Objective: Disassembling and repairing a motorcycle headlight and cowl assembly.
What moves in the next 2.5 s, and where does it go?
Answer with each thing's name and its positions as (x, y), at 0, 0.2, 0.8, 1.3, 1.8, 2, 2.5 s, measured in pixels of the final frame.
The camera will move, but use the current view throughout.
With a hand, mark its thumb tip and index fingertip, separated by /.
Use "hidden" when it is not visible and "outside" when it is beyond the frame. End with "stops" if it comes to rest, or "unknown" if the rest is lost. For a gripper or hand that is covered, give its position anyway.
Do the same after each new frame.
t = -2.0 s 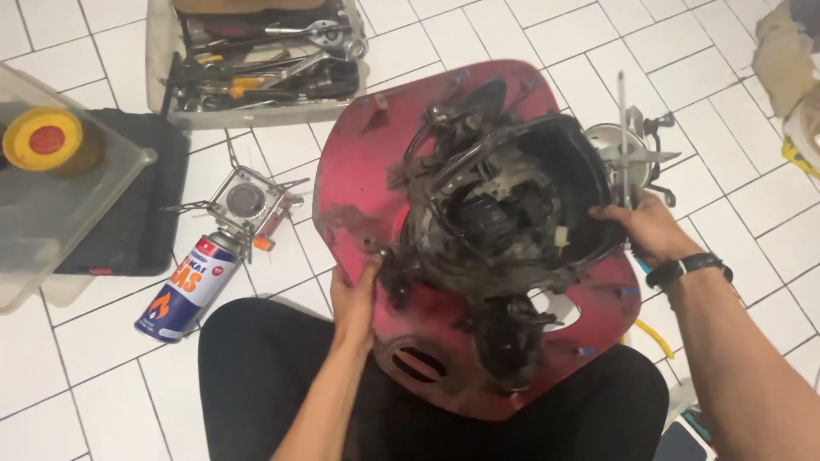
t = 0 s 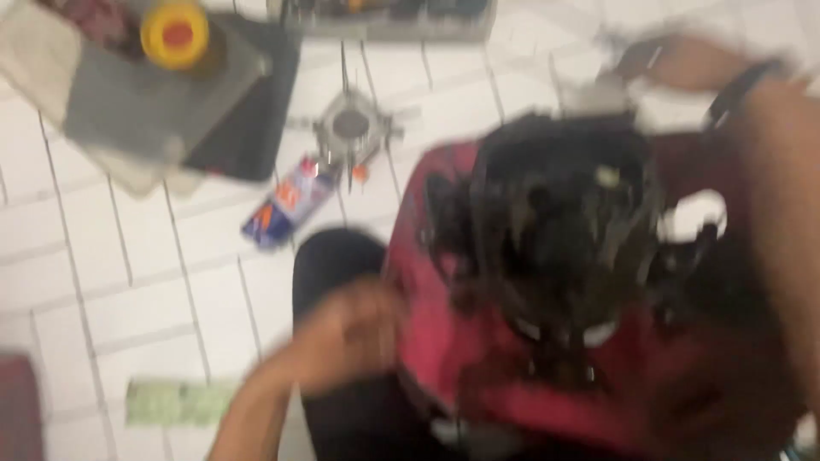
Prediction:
red motorcycle cowl with black headlight assembly: (583, 275) (615, 291) (601, 270) (573, 266) (590, 272) (551, 270) (535, 275)
left hand: (386, 366)/(401, 340) (427, 255)/(419, 234) (494, 304)/(471, 283) (482, 302)/(466, 300) (486, 311)/(482, 291) (476, 299)/(465, 294) (461, 288)/(447, 273)
right hand: (605, 84)/(613, 74) (693, 53)/(708, 44) unknown

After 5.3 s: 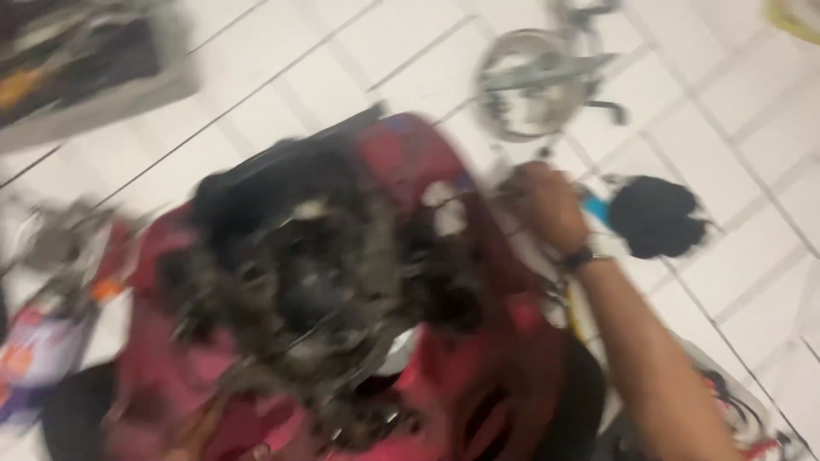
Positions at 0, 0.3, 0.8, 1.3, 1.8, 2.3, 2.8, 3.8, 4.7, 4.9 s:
red motorcycle cowl with black headlight assembly: (340, 314) (348, 355) (320, 388) (355, 369) (363, 367) (371, 365) (373, 365) (377, 364) stops
left hand: outside/(221, 436) (74, 345)/(64, 304) (178, 296)/(210, 281) (237, 282)/(243, 255) (239, 281)/(246, 256) (246, 279)/(254, 253) stops
right hand: (522, 199)/(516, 187) (501, 161)/(517, 155) (167, 284)/(162, 270) (219, 269)/(223, 270) (225, 267)/(228, 262) (228, 284)/(236, 265) (231, 271)/(238, 266) (235, 265)/(249, 256) (246, 264)/(252, 248) (245, 267)/(258, 247)

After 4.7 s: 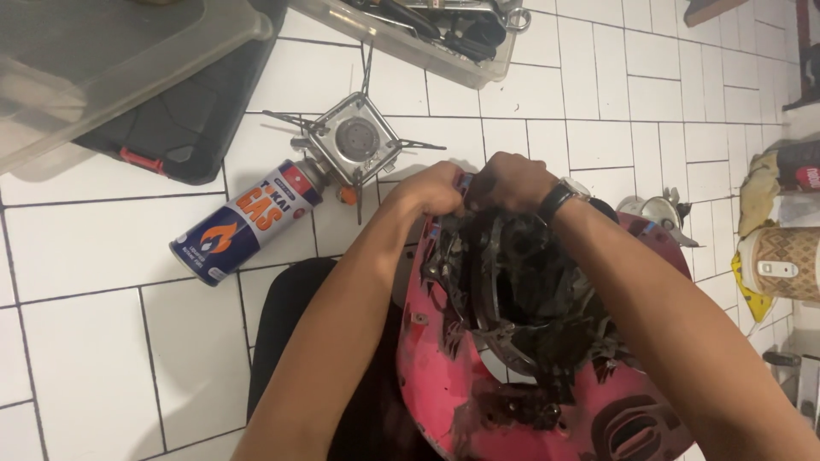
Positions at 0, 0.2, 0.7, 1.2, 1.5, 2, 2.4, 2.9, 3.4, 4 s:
red motorcycle cowl with black headlight assembly: (551, 329) (551, 329) (551, 325) (550, 324) (547, 324) (552, 320) (542, 317) (546, 308) (535, 305) (539, 308)
left hand: (462, 212)/(468, 198) (462, 212)/(469, 201) (460, 211)/(466, 201) (461, 210)/(464, 197) (462, 211)/(464, 198) (464, 219)/(450, 197) (457, 219)/(455, 203) (464, 219)/(455, 187) (467, 209)/(461, 189) (469, 213)/(457, 180)
right hand: (477, 204)/(476, 194) (470, 205)/(479, 196) (470, 206)/(469, 199) (472, 203)/(475, 195) (469, 197)/(481, 196) (697, 272)/(702, 280) (665, 280)/(664, 278) (585, 192)/(574, 179) (490, 187)/(478, 187) (481, 194)/(476, 189)

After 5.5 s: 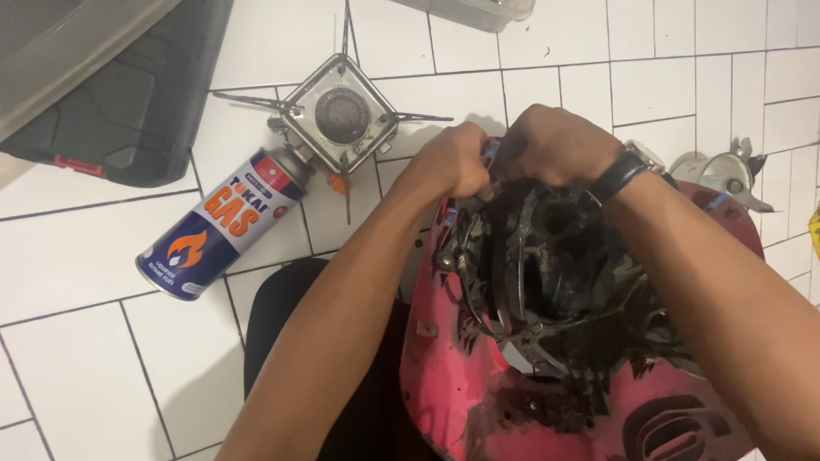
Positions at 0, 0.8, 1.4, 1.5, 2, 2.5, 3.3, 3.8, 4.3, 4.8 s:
red motorcycle cowl with black headlight assembly: (577, 314) (576, 314) (571, 310) (569, 309) (579, 300) (576, 303) (578, 303) (575, 294) (594, 327) (601, 359)
left hand: (489, 198)/(480, 164) (487, 197)/(480, 165) (488, 184)/(481, 164) (483, 178)/(479, 151) (497, 192)/(481, 151) (495, 194)/(481, 149) (500, 188)/(482, 152) (498, 165)/(492, 124) (535, 214)/(534, 162) (579, 269)/(568, 170)
right hand: (511, 167)/(496, 165) (509, 155)/(503, 147) (549, 109)/(547, 98) (553, 117)/(553, 100) (499, 279)/(484, 265) (484, 300)/(476, 294) (486, 305)/(475, 296) (493, 296)/(476, 289) (523, 338)/(523, 329) (543, 370)/(539, 352)

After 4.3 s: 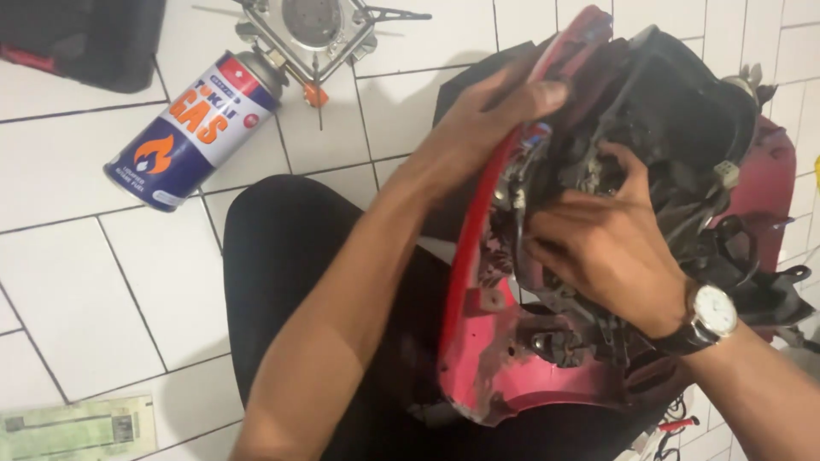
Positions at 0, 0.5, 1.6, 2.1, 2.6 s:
red motorcycle cowl with black headlight assembly: (609, 230) (616, 256) (616, 257) (630, 259) (628, 265)
left hand: (553, 104)/(550, 66) (603, 142)/(589, 62) (583, 146)/(582, 68) (586, 138)/(604, 70) (572, 139)/(594, 81)
right hand: (534, 251)/(534, 241) (554, 279)/(550, 261) (543, 281)/(544, 262) (545, 276)/(541, 252) (545, 278)/(529, 249)

